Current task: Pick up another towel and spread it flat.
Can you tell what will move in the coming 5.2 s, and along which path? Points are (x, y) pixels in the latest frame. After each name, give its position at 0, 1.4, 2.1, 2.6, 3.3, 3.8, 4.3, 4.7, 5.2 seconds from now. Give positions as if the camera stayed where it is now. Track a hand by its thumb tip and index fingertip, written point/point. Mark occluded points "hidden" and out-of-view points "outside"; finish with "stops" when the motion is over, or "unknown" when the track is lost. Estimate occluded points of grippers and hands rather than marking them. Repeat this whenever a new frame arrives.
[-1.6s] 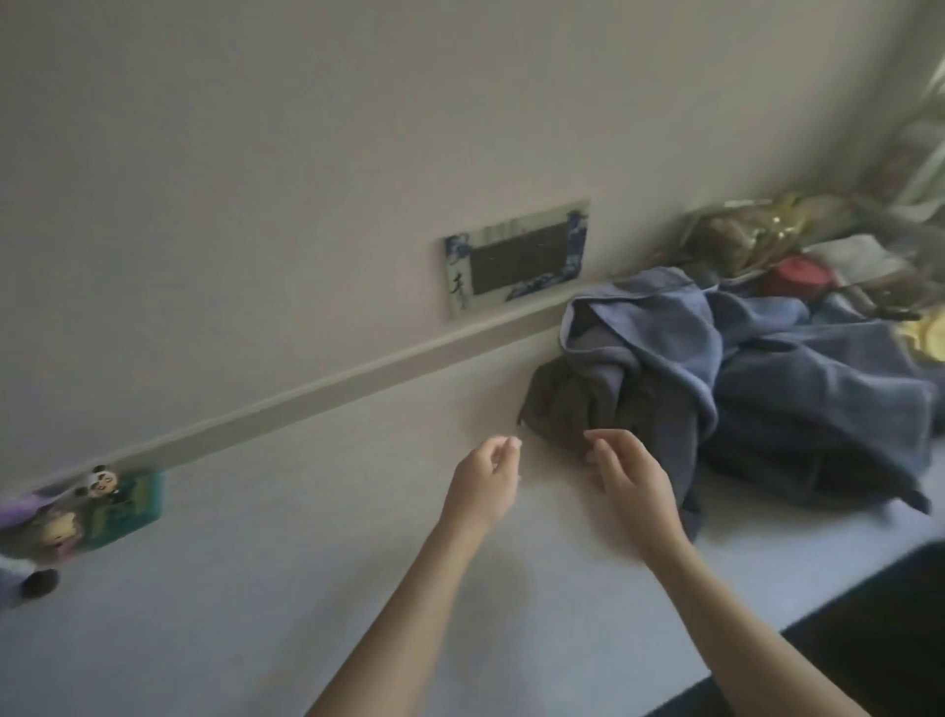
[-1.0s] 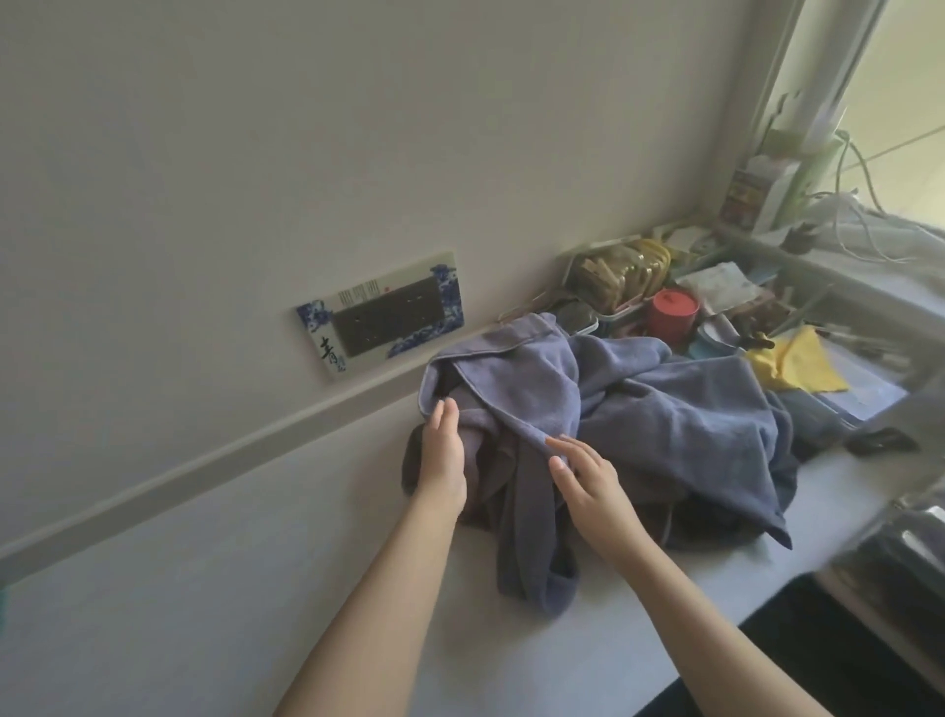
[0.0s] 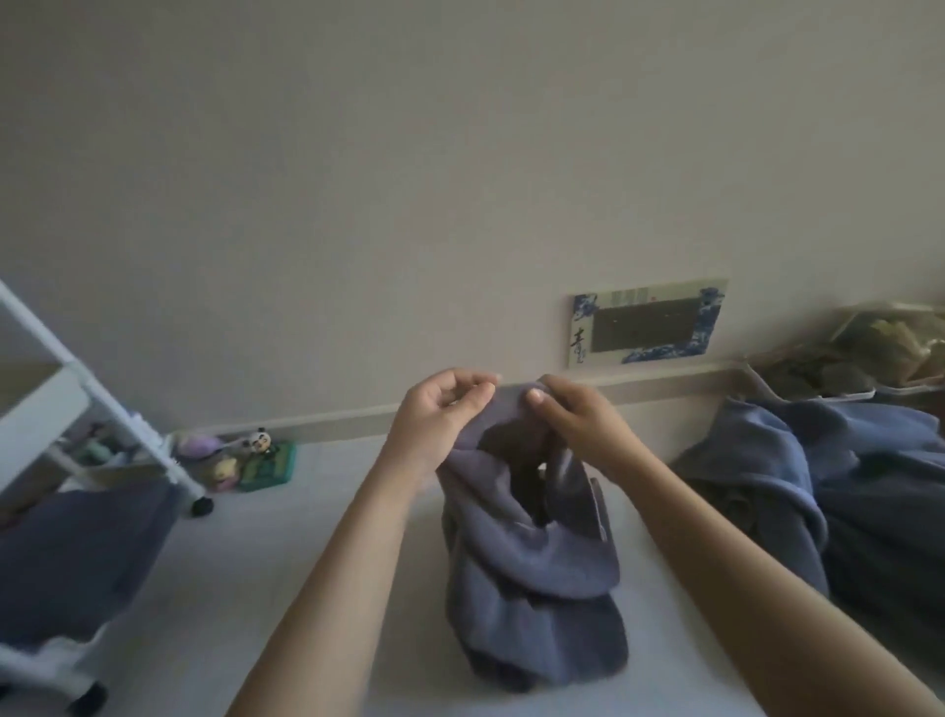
gray-purple towel: (532, 547) (411, 461) (393, 403) (436, 541) (482, 576) (519, 590) (548, 582) (547, 581) (547, 591)
left hand: (495, 390)/(504, 385) (346, 373)/(365, 390) (286, 228)/(294, 244) (421, 548)/(417, 584) (332, 538)/(294, 557) (512, 491)/(477, 466) (491, 534)/(468, 524) (489, 533)/(482, 534) (452, 493)/(441, 500)
right hand: (529, 399)/(544, 420) (488, 212)/(474, 239) (481, 199)/(477, 214) (523, 549)/(547, 572) (512, 583)/(516, 571) (577, 497)/(568, 488) (560, 539)/(565, 518) (587, 523)/(590, 535) (570, 526)/(570, 517)

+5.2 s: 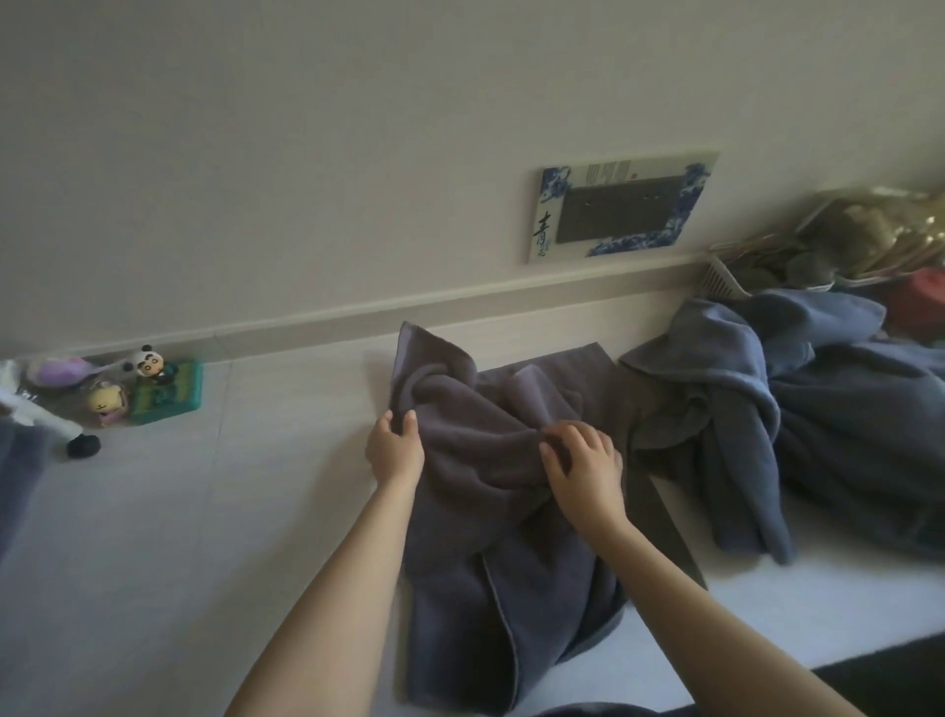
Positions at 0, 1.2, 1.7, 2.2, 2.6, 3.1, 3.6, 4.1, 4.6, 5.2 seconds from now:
gray-purple towel: (517, 510) (427, 510) (260, 532) (246, 566) (319, 543) (305, 562) (327, 548) (363, 549) (370, 533) (373, 535)
left hand: (406, 411)/(393, 417) (279, 447)/(296, 463) (5, 576)/(30, 584) (4, 588)/outside (87, 670)/(59, 696) outside (169, 679)/(162, 666) (240, 667)/(227, 666) (292, 626)/(284, 587) (306, 610)/(300, 581)
right hand: (542, 443)/(541, 432) (327, 266)/(331, 292) (133, 320)/(169, 349) (113, 431)/(126, 394) (215, 510)/(221, 487) (201, 519)/(212, 494) (255, 656)/(301, 637) (355, 619)/(378, 605) (363, 594)/(370, 555) (365, 553)/(375, 551)

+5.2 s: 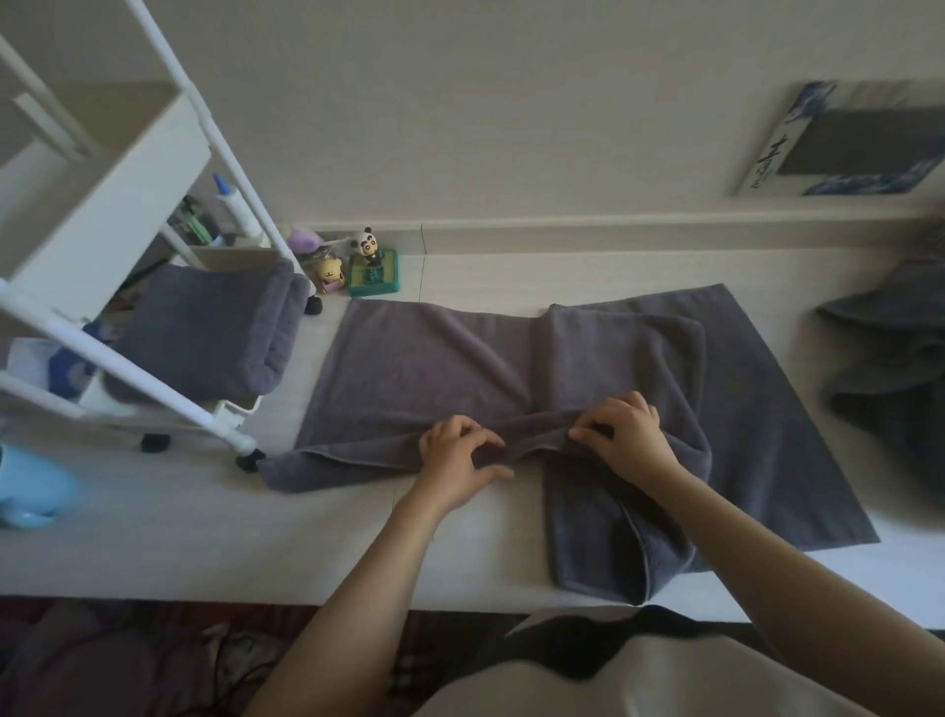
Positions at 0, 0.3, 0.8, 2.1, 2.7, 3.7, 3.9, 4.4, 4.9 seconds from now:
gray-purple towel: (576, 414) (571, 413) (555, 440) (524, 400) (634, 386) outside outside (827, 360) (677, 427)
left hand: (511, 464)/(500, 442) (504, 457)/(490, 458) (499, 446)/(491, 413) (720, 377)/(695, 357) (835, 371)/(788, 396) outside outside (674, 65)/(651, 121) (480, 352)/(467, 364)
right hand: (571, 426)/(577, 428) (571, 430)/(581, 442) (599, 442)/(603, 417) (749, 431)/(774, 441) (884, 428)/(897, 429) outside unknown

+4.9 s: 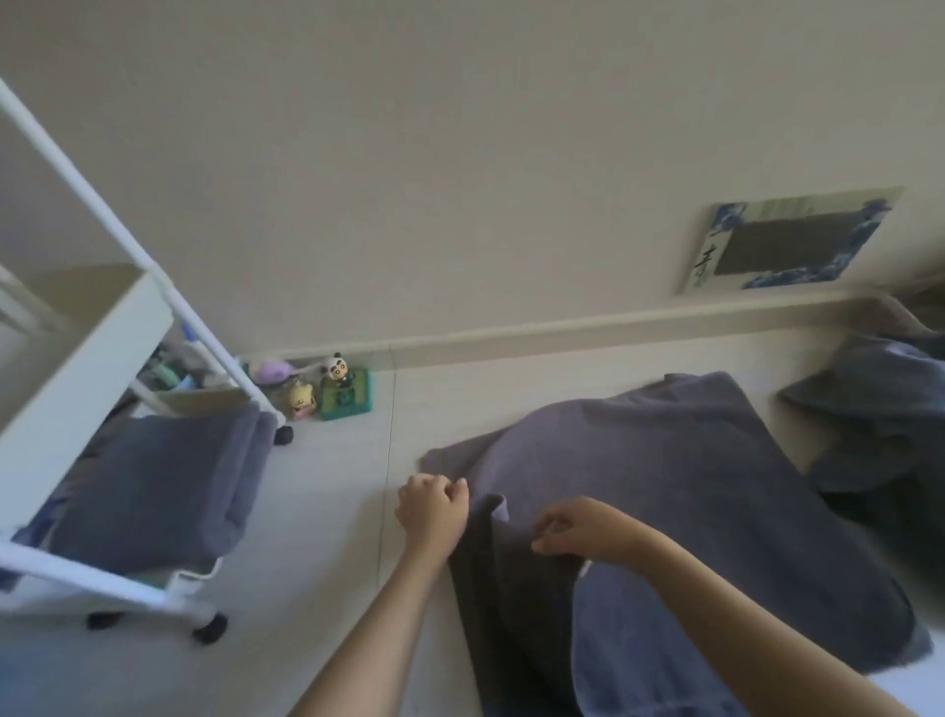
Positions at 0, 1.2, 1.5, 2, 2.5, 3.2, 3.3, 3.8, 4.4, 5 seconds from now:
gray-purple towel: (664, 547) (631, 509) (632, 511) (637, 504) (614, 511) (605, 502) (612, 500) (628, 515) (608, 523) (601, 528)
left hand: (455, 478)/(444, 490) (442, 476)/(451, 498) (441, 467)/(435, 484) (509, 446)/(466, 449) (484, 431)/(444, 422) (493, 431)/(453, 414) (494, 429)/(456, 412) (487, 540)/(415, 509) (415, 589)/(435, 586) (402, 591)/(429, 582)
right hand: (531, 543)/(526, 535) (530, 417)/(549, 420) (528, 416)/(540, 418) (563, 417)/(592, 421) (674, 393)/(709, 385) (650, 419)/(642, 410) (652, 412)/(641, 396) (623, 499)/(616, 488) (594, 597)/(582, 637) (599, 600)/(583, 610)

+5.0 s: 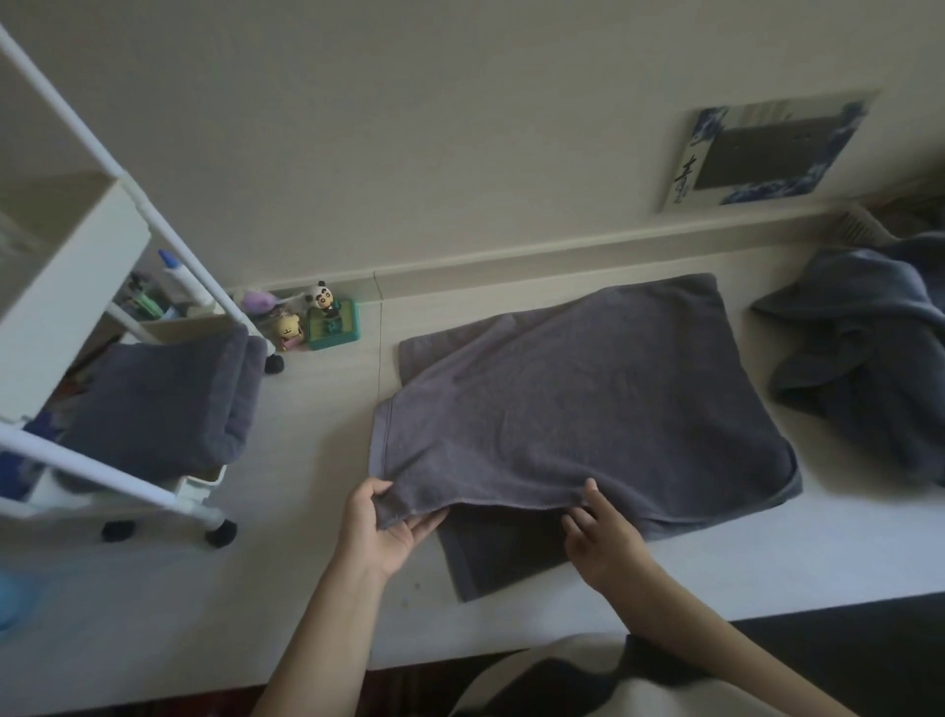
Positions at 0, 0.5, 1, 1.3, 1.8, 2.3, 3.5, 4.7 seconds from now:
gray-purple towel: (583, 421) (587, 430) (588, 433) (587, 431) (565, 424) (561, 431) (552, 428) (561, 421)
left hand: (399, 482)/(424, 473) (455, 504)/(460, 528) (438, 520)/(427, 524) (470, 549)/(456, 494) (488, 498)/(470, 463) (504, 485)/(473, 454) (538, 465)/(512, 430) (627, 428)/(604, 401)
right hand: (580, 483)/(566, 496) (674, 477)/(664, 479) (656, 504)/(656, 506) (653, 506)/(658, 504) (732, 458)/(701, 457) (791, 466)/(774, 459) (817, 489)/(802, 495) (731, 416)/(740, 388)

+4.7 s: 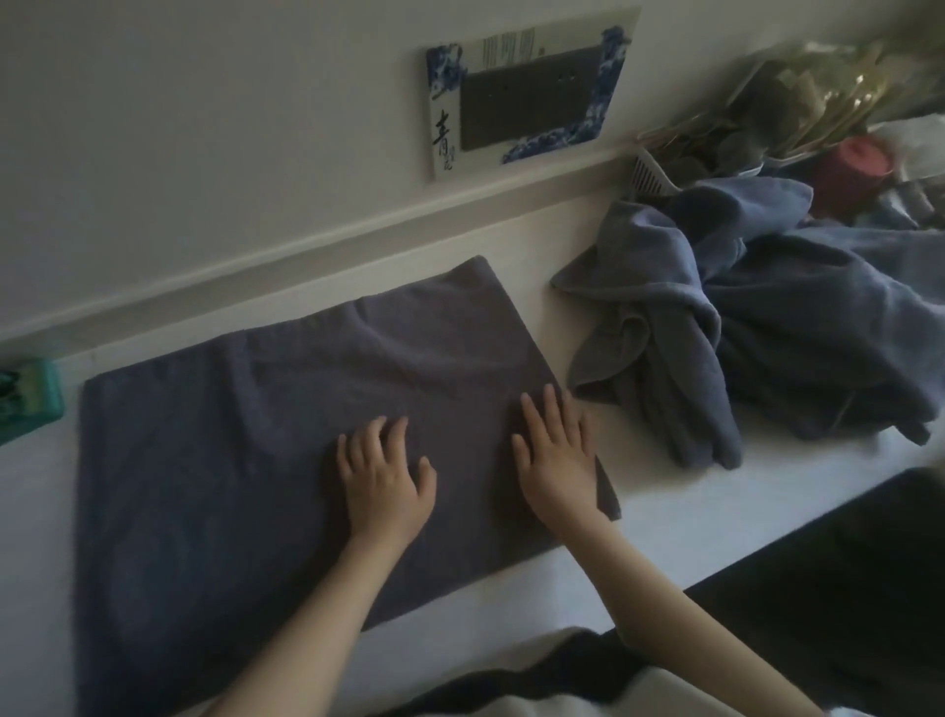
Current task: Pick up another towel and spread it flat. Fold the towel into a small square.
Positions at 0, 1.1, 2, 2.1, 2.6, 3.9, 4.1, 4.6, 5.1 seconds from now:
gray-purple towel: (332, 473) (332, 473) (332, 473) (332, 473) (349, 497) (368, 494) (386, 498) (451, 481) (416, 489)
left hand: (418, 470)/(397, 435) (394, 393)/(362, 365) (179, 555)/(150, 517) (187, 592)/(174, 548) (196, 670)/(215, 632) (222, 599)/(222, 575) (248, 559)/(234, 564) (394, 434)/(386, 414) (332, 479)/(329, 453)
right hand: (523, 431)/(534, 392) (446, 292)/(452, 265) (364, 489)/(372, 445) (327, 535)/(343, 486) (272, 605)/(288, 579) (306, 615)/(274, 635) (375, 636)/(381, 589) (524, 557)/(525, 562) (508, 510)/(518, 504)

